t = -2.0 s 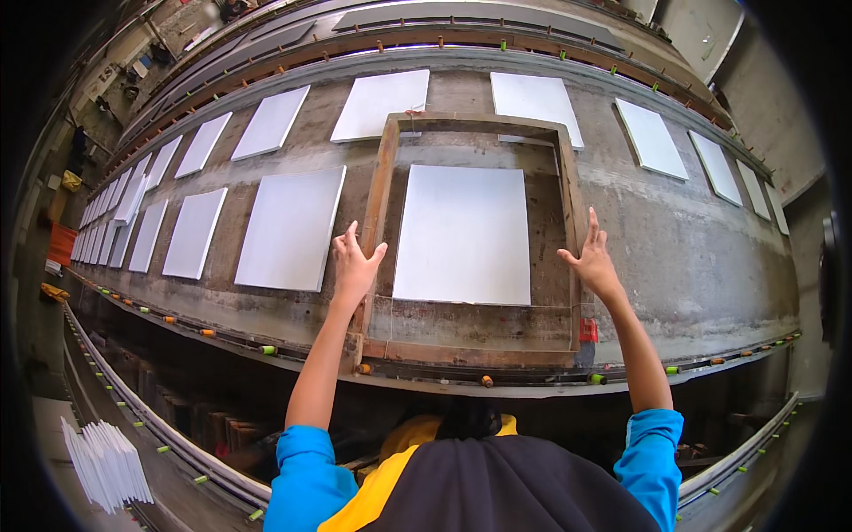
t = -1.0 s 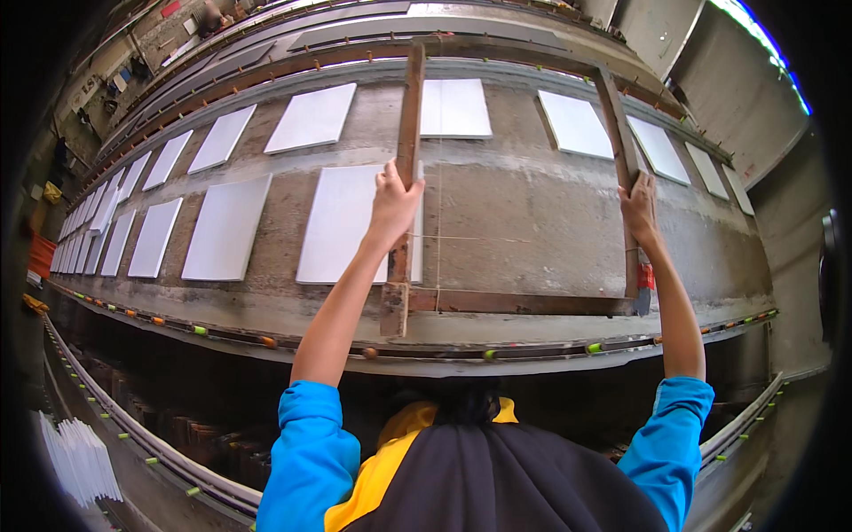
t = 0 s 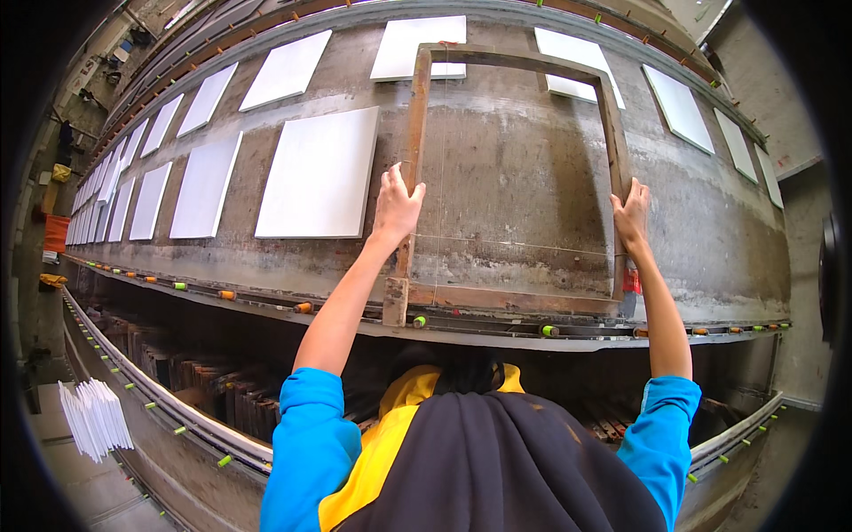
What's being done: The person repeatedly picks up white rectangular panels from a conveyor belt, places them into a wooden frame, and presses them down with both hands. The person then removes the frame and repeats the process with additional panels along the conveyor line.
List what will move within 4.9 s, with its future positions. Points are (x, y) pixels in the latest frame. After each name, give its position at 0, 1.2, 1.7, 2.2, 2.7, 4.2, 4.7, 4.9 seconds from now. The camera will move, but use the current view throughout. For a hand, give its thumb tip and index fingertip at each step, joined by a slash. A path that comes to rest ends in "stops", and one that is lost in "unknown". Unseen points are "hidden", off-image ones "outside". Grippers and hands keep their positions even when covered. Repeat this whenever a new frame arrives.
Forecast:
rectangular wooden frame: (515, 173) (521, 186) (510, 182) (427, 154) stops
left hand: (421, 185)/(393, 165) (429, 188)/(402, 173) (422, 190)/(396, 176) (277, 358)/(278, 349) (329, 371)/(329, 369) (185, 335)/(190, 335) (135, 320)/(139, 319) (94, 319)/(94, 317)
right hand: (614, 197)/(633, 178) (615, 206)/(636, 187) (607, 200)/(627, 180) (344, 295)/(328, 294) (372, 306)/(373, 300) (192, 307)/(196, 305) (140, 305)/(143, 307) (92, 304)/(92, 304)

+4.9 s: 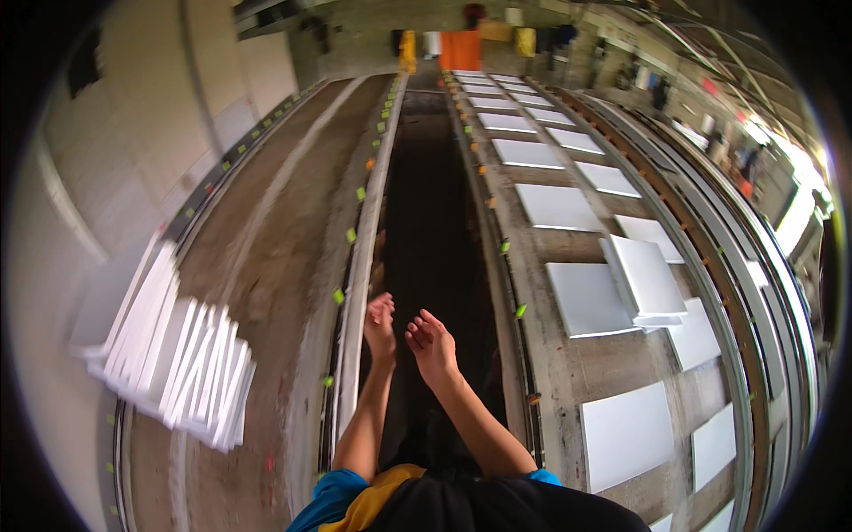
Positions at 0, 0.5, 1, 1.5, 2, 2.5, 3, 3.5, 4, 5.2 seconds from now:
white rectangular panel: (647, 277) (647, 277) (647, 277) (647, 277) (667, 287) (676, 477) outside hidden hidden hidden
left hand: (385, 307)/(388, 300) (549, 233)/(557, 233) (598, 254)/(601, 245) (612, 255)/(613, 245) (632, 276)/(635, 262) (699, 396)/(714, 373) outside unknown
right hand: (426, 322)/(423, 311) (632, 349)/(636, 342) (644, 349)/(646, 350) (634, 317)/(650, 330) (680, 328)/(680, 377) outside unknown

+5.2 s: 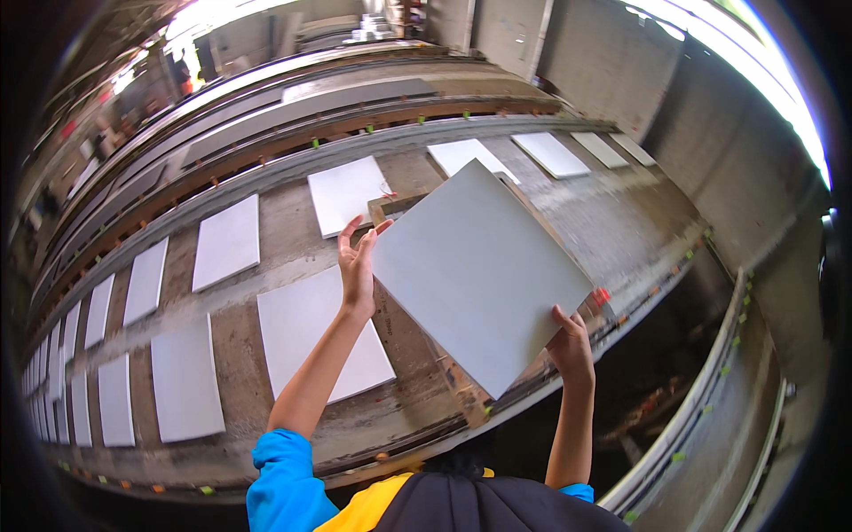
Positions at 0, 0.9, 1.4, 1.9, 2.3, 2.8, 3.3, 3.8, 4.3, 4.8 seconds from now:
white rectangular panel: (479, 277) (505, 195) (507, 219) (486, 260) (475, 274) (476, 282) stops
left hand: (374, 232)/(360, 218) (478, 258)/(453, 263) (430, 253)/(406, 251) (426, 306)/(423, 291) (435, 305)/(421, 288) (435, 309)/(423, 298) (435, 311)/(425, 300) (434, 312)/(425, 303) (431, 314)/(423, 303) (440, 309)/(420, 293)
right hand: (559, 308)/(552, 297) (560, 219)/(540, 204) (559, 223)/(557, 202) (521, 232)/(517, 220) (509, 247)/(505, 235) (510, 253)/(505, 240) (506, 254)/(501, 242) (502, 258)/(508, 241) stops

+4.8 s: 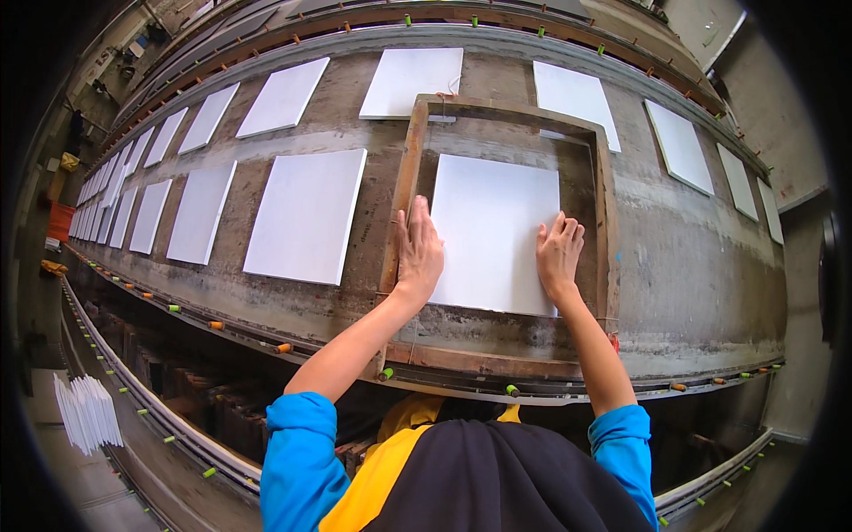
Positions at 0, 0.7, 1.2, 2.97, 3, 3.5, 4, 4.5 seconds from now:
left hand: (441, 241)/(426, 214) (480, 200)/(444, 160) (492, 211)/(497, 176) (473, 261)/(465, 228) (470, 258)/(459, 225) (477, 213)/(460, 174) (486, 201)/(486, 167) (488, 197)/(449, 158)
right hand: (544, 228)/(564, 214) (534, 227)/(548, 195) (504, 203)/(500, 168) (517, 271)/(525, 240) (521, 270)/(530, 240) (525, 221)/(538, 191) (504, 200)/(501, 162) (530, 193)/(553, 165)

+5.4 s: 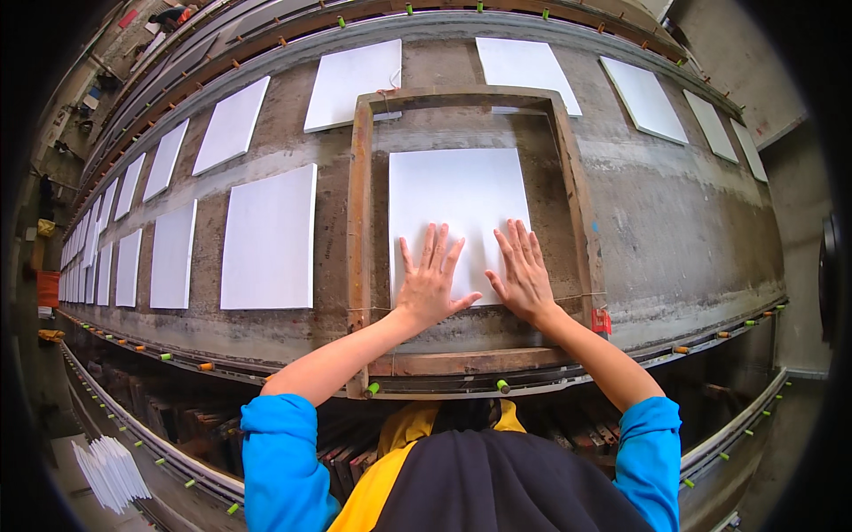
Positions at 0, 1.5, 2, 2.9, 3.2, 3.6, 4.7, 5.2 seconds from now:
rectangular wooden frame: (470, 223) (604, 142) (633, 192) (630, 213) (629, 219) (630, 220) (662, 245) (662, 245)
left hand: (478, 293)/(459, 239) (490, 139)/(430, 100) (576, 195)/(545, 167) (569, 213)/(543, 186) (562, 223)/(536, 196) (562, 223)/(537, 195) (564, 243)/(519, 204) (306, 446)/(296, 438)
right hand: (491, 269)/(501, 229) (709, 165)/(728, 142) (695, 211)/(708, 193) (685, 227)/(699, 207) (680, 226)/(694, 206) (683, 228)/(697, 209) (684, 201)/(686, 174) (311, 396)/(294, 398)

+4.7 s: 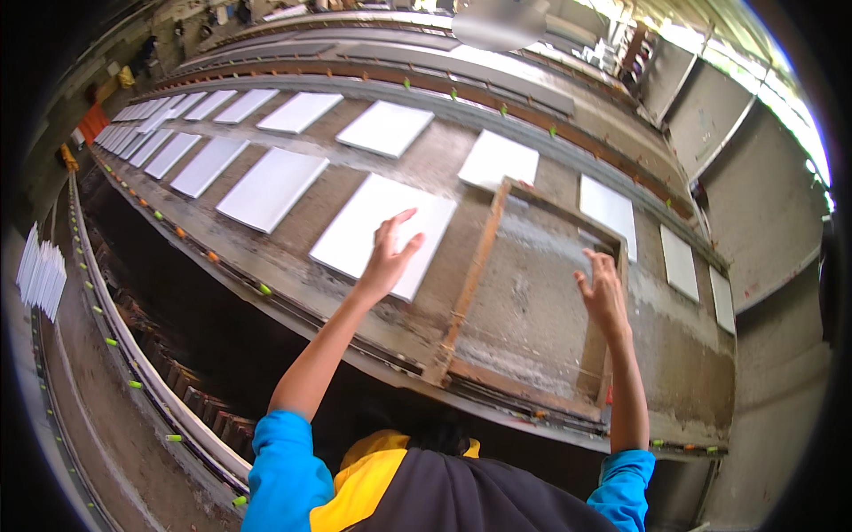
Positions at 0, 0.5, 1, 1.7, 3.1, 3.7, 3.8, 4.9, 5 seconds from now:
left hand: (424, 233)/(413, 210) (197, 325)/(195, 317) (248, 373)/(248, 372) (200, 357)/(205, 360) (134, 268)/(136, 270) (91, 211)/(91, 212) (87, 196)/(88, 195) (148, 133)/(148, 130) (150, 133)/(151, 130)
right hand: (581, 274)/(590, 252) (228, 272)/(218, 269) (309, 353)/(311, 353) (219, 315)/(220, 316) (144, 240)/(145, 242) (91, 194)/(89, 196) (92, 178)/(90, 179) (158, 131)/(164, 126) (159, 132)/(165, 128)

